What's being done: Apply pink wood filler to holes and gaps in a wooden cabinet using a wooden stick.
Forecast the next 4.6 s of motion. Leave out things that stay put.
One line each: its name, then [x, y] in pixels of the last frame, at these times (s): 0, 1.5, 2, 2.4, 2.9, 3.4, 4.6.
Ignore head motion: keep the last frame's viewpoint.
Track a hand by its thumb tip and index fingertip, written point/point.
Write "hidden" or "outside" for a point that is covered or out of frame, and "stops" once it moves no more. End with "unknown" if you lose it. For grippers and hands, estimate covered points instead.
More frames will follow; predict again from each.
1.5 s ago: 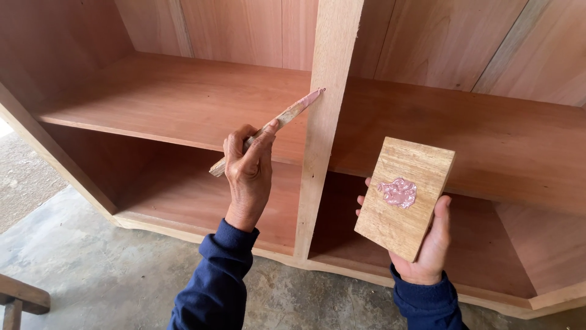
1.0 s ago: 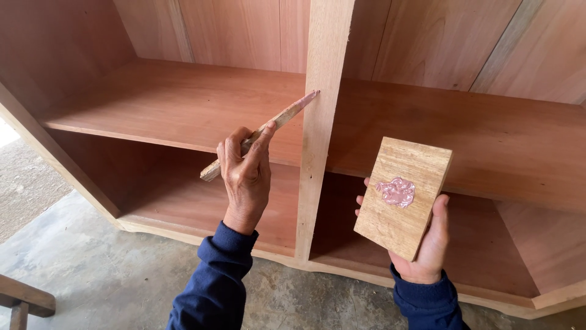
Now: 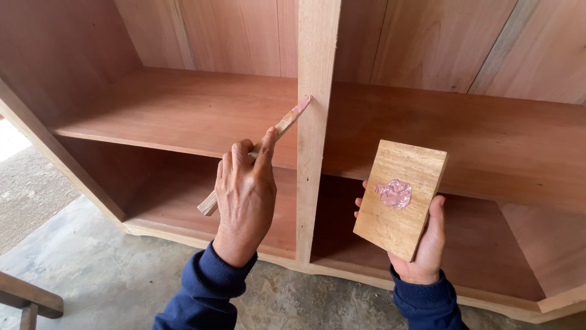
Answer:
pointed wooden stick: [257, 152] [268, 137] [276, 143] [271, 156] [274, 161] [289, 156] [298, 151]
left hand: [260, 163]/[268, 128] [259, 141]/[269, 124] [266, 142]/[279, 128] [264, 161]/[274, 143] [274, 174]/[272, 143] [288, 169]/[284, 141] [295, 168]/[290, 141]
right hand: [445, 196]/[392, 171] [444, 196]/[394, 168] [441, 199]/[394, 170] [442, 199]/[395, 171] [443, 196]/[394, 167] [442, 195]/[396, 169] [447, 196]/[402, 164]

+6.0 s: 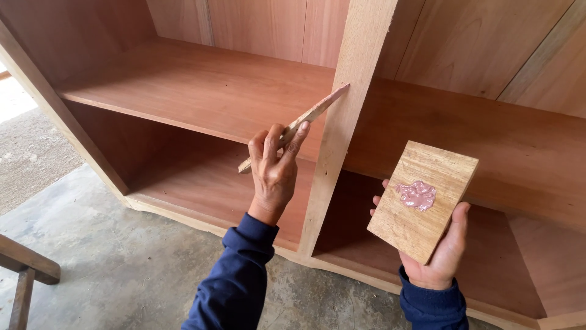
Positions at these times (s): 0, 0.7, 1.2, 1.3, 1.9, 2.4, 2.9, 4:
pointed wooden stick: [294, 127] [285, 140] [295, 173] [297, 173] [260, 180] [267, 183] [296, 199] [289, 199]
wooden board with pink filler: [422, 200] [423, 194] [411, 196] [410, 194] [403, 189] [403, 188] [403, 189] [392, 198]
left hand: [283, 149]/[306, 124] [284, 159]/[293, 130] [288, 182]/[294, 154] [289, 184]/[301, 160] [267, 185]/[280, 162] [282, 188]/[283, 170] [304, 205]/[309, 185] [296, 206]/[303, 186]
right hand: [470, 204]/[420, 171] [473, 199]/[419, 166] [458, 195]/[406, 167] [457, 193]/[405, 164] [443, 191]/[396, 162] [443, 190]/[397, 161] [443, 191]/[397, 163] [433, 198]/[380, 173]

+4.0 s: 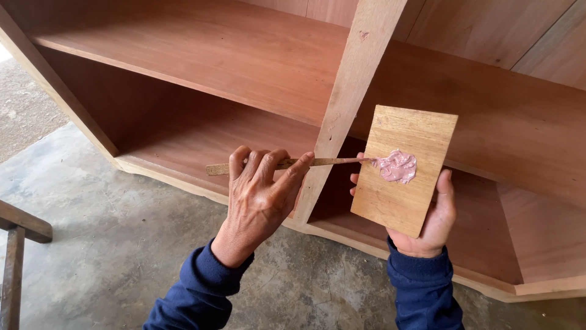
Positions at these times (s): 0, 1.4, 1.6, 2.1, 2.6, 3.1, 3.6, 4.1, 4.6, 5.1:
pointed wooden stick: [291, 164] [292, 170] [293, 172] [282, 165] [298, 173] [303, 172] [299, 173] [301, 178] [303, 178] [285, 164]
wooden board with pink filler: [404, 169] [392, 172] [399, 169] [437, 162] [426, 162] [404, 170] [396, 172] [394, 171] [395, 169] [430, 164]
left hand: [299, 172]/[308, 150] [298, 172]/[305, 160] [294, 172]/[301, 163] [279, 168]/[284, 165] [296, 176]/[299, 170] [301, 175]/[311, 159] [302, 176]/[310, 164] [303, 179]/[312, 168] [298, 172]/[313, 174] [282, 165]/[289, 162]
right hand: [453, 171]/[392, 140] [437, 167]/[382, 143] [443, 166]/[388, 140] [483, 169]/[439, 135] [469, 165]/[420, 134] [450, 165]/[393, 144] [441, 164]/[384, 147] [438, 161]/[382, 144] [440, 160]/[387, 141] [477, 165]/[425, 134]

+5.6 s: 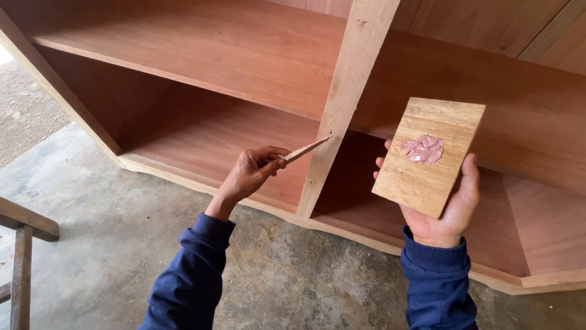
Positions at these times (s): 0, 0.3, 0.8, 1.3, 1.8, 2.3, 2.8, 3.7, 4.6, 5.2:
pointed wooden stick: [286, 159] [288, 156] [286, 156] [279, 155] [277, 158] [274, 155] [273, 154] [262, 148] [263, 146] [264, 152]
wooden board with pink filler: [428, 156] [428, 155] [428, 155] [428, 154] [412, 158] stops
left hand: [284, 160]/[291, 154] [283, 159]/[289, 151] [285, 160]/[291, 150] [281, 159]/[287, 145] [277, 161]/[283, 147] [275, 161]/[284, 146] [275, 161]/[285, 147] [271, 163]/[285, 140] [272, 159]/[285, 139] [275, 154]/[283, 141]
right hand: [476, 155]/[425, 124] [477, 157]/[423, 126] [476, 156]/[423, 125] [476, 155]/[424, 125] [458, 157]/[404, 131] stops

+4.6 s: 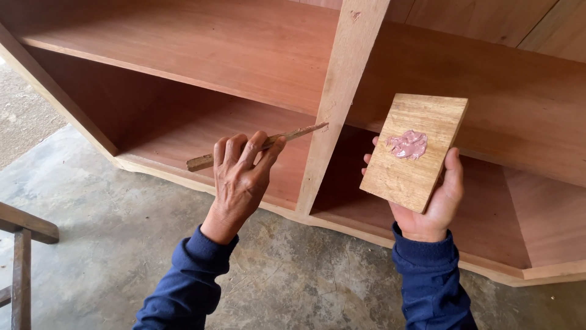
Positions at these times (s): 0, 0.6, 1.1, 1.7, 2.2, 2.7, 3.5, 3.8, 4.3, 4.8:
pointed wooden stick: [258, 145] [260, 151] [270, 162] [255, 149] [252, 143] stops
left hand: [269, 158]/[280, 137] [271, 153]/[279, 139] [276, 156]/[277, 150] [271, 151]/[274, 141] [268, 147]/[275, 135] stops

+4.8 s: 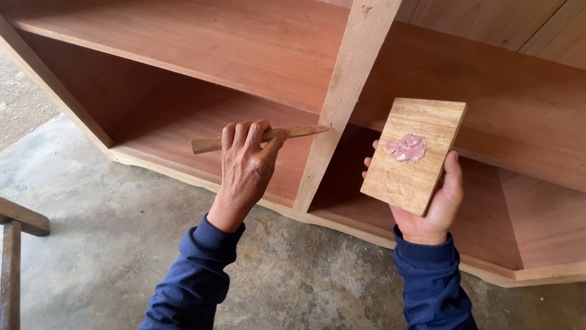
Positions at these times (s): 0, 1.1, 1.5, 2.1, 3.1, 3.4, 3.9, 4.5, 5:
left hand: [273, 146]/[284, 129] [278, 135]/[282, 115] [276, 138]/[278, 120] [283, 139]/[284, 120] stops

